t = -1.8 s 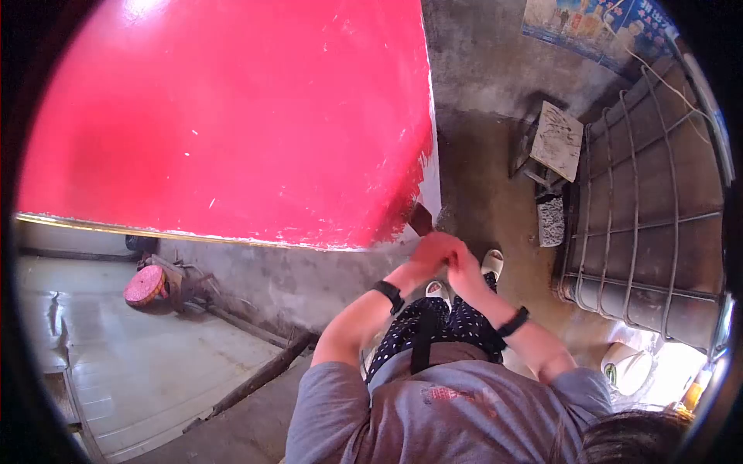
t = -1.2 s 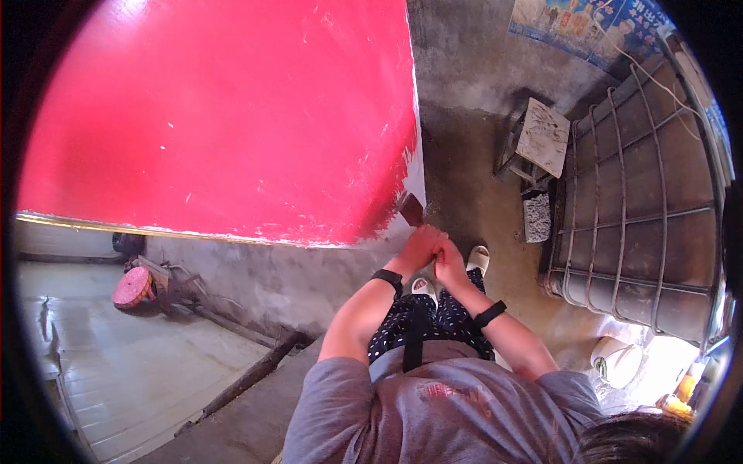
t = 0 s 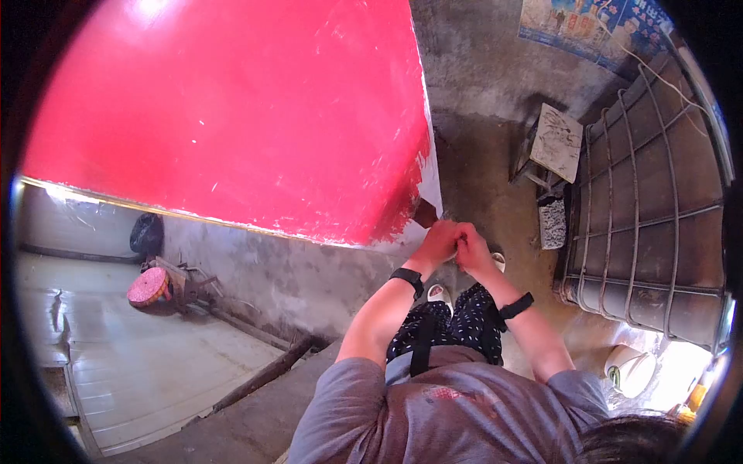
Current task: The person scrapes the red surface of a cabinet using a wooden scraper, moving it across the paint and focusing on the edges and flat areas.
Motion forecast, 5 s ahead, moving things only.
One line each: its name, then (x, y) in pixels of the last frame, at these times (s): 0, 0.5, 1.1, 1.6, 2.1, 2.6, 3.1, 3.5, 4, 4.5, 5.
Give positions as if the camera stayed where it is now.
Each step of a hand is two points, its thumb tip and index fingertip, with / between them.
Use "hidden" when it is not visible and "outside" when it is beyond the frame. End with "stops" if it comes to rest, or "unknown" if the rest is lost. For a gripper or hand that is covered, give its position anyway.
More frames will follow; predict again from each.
wooden scraper: (435, 223) (436, 225) (432, 225) (427, 227) (431, 222) (438, 210) (445, 207) (465, 211) (465, 198) (463, 161) (462, 156)
left hand: (461, 244)/(462, 237) (465, 248)/(467, 242) (456, 247)/(456, 241) (453, 250)/(452, 243) (462, 246)/(458, 245) (473, 237)/(470, 230) (477, 225)/(476, 221) (505, 228)/(502, 227) (508, 218)/(511, 197) (515, 177)/(508, 171) (512, 167)/(500, 174)
right hand: (460, 236)/(457, 235) (469, 253)/(464, 248) (453, 245)/(448, 241) (451, 254)/(448, 251) (463, 255)/(461, 251) (476, 240)/(476, 236) (478, 219)/(479, 214) (514, 232)/(516, 217) (517, 224)/(510, 227) (520, 194)/(518, 203) (525, 178)/(523, 189)

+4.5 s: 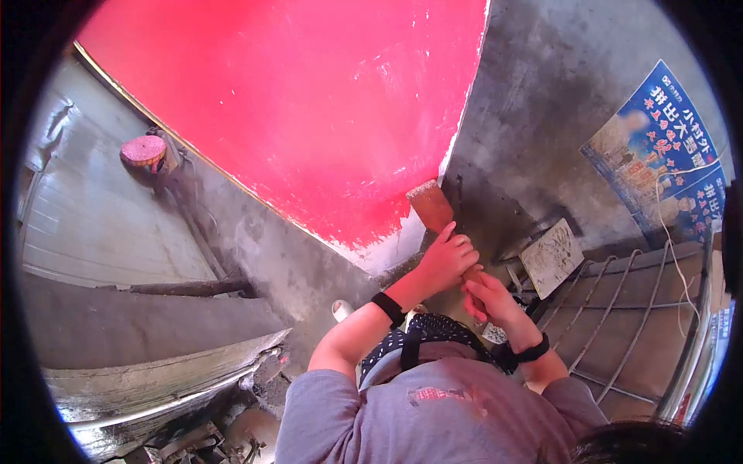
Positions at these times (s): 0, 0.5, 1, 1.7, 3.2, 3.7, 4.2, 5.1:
left hand: (477, 265)/(474, 258) (481, 257)/(467, 255) (470, 267)/(458, 266) (476, 252)/(459, 252) (465, 242)/(450, 246) (478, 243)/(466, 247) (484, 245)/(472, 247) (468, 252)/(462, 252)
right hand: (470, 282)/(464, 288) (481, 273)/(473, 280) (460, 283)/(458, 286) (467, 269)/(452, 268) (456, 252)/(446, 253) (474, 263)/(464, 262) (479, 266)/(467, 263) (465, 258)/(456, 259)

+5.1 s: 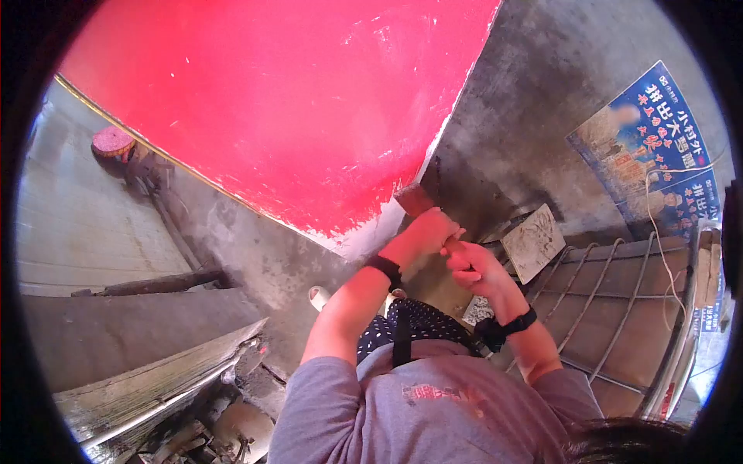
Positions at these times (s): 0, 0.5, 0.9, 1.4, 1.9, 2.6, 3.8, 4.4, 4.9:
wooden scraper: (427, 213) (431, 214) (424, 217) (419, 216) (416, 214) (408, 221) (407, 242) (394, 231) (389, 231)
left hand: (456, 241)/(449, 241) (459, 242)/(450, 241) (450, 244)/(448, 242) (448, 242)/(444, 240) (445, 239)/(442, 236) (437, 244)/(434, 241) (433, 267)/(435, 260) (430, 238)/(418, 243) (420, 236)/(407, 240)
right hand: (455, 249)/(446, 250) (462, 255)/(453, 257) (452, 253)/(445, 256) (445, 252)/(440, 254) (442, 249)/(436, 250) (429, 253)/(426, 253) (442, 279)/(431, 261) (425, 269)/(419, 263) (412, 263)/(407, 256)

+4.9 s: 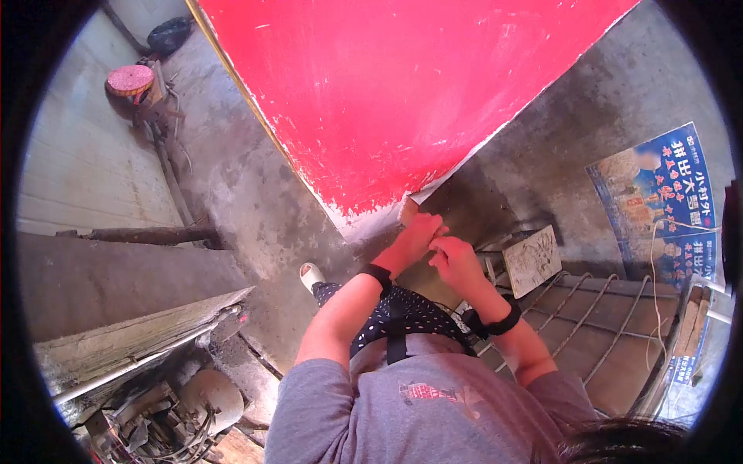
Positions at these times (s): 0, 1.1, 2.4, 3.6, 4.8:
wooden scraper: (417, 220) (436, 231) (420, 229) (483, 217) (464, 208)
left hand: (445, 232)/(431, 233) (455, 272)/(460, 265) (426, 261)/(429, 255) (485, 250)/(481, 244) (469, 239)/(470, 231)
right hand: (437, 257)/(433, 250) (461, 276)/(452, 281) (419, 268)/(419, 268) (503, 274)/(489, 266) (488, 246)/(487, 253)

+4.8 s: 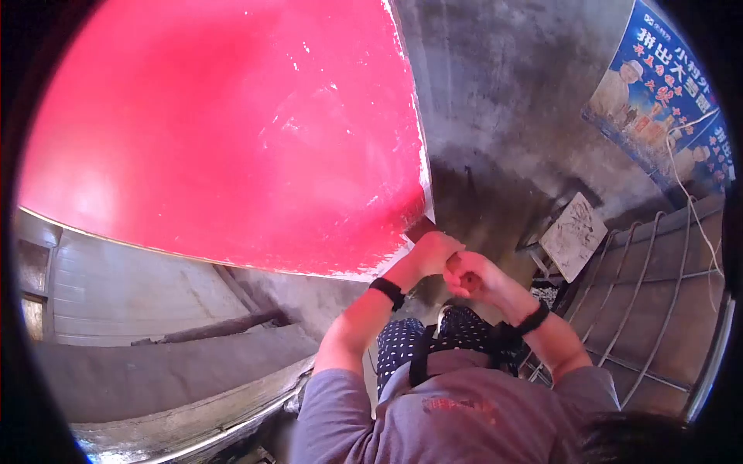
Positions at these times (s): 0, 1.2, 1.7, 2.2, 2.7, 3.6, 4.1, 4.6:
wooden scraper: (432, 240) (322, 294) (337, 276) (350, 268) (354, 259) (370, 266) (373, 271) (378, 276)
left hand: (456, 262)/(457, 253) (390, 332)/(387, 331) (385, 312)/(385, 319) (393, 309)/(392, 314) (393, 320)/(388, 317) (402, 312)/(399, 311) (403, 308)/(402, 310) (410, 310)/(409, 313)
right hand: (457, 271)/(459, 278) (401, 349)/(385, 297) (388, 323)/(380, 306) (406, 315)/(400, 297) (402, 322)/(397, 315) (411, 320)/(407, 324) (416, 321)/(407, 319) (423, 321)/(415, 310)

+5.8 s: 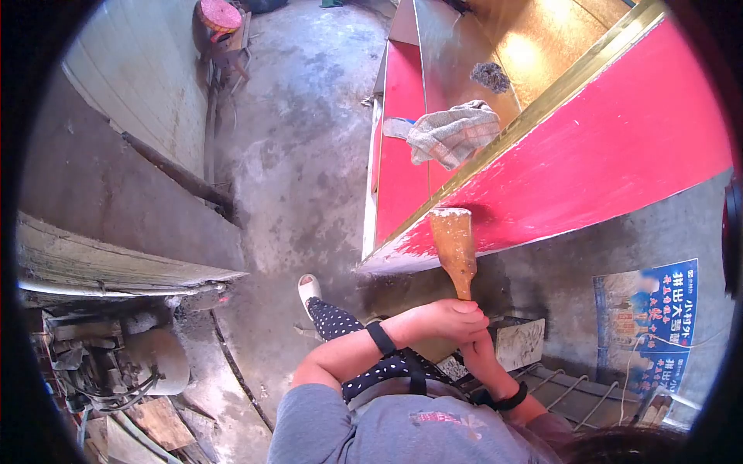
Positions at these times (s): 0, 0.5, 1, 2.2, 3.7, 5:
wooden scraper: (461, 273) (435, 278) (439, 291) (435, 276) (451, 285) (457, 288)
left hand: (470, 323)/(468, 328) (453, 329)/(455, 331) (455, 334)/(457, 328) (458, 319)/(457, 315) (441, 298)/(430, 303) (442, 303)/(439, 309)
right hand: (464, 335)/(458, 331) (447, 338)/(445, 333) (458, 346)/(448, 357) (457, 331)/(448, 345) (447, 331)/(442, 337) (450, 336)/(448, 344)

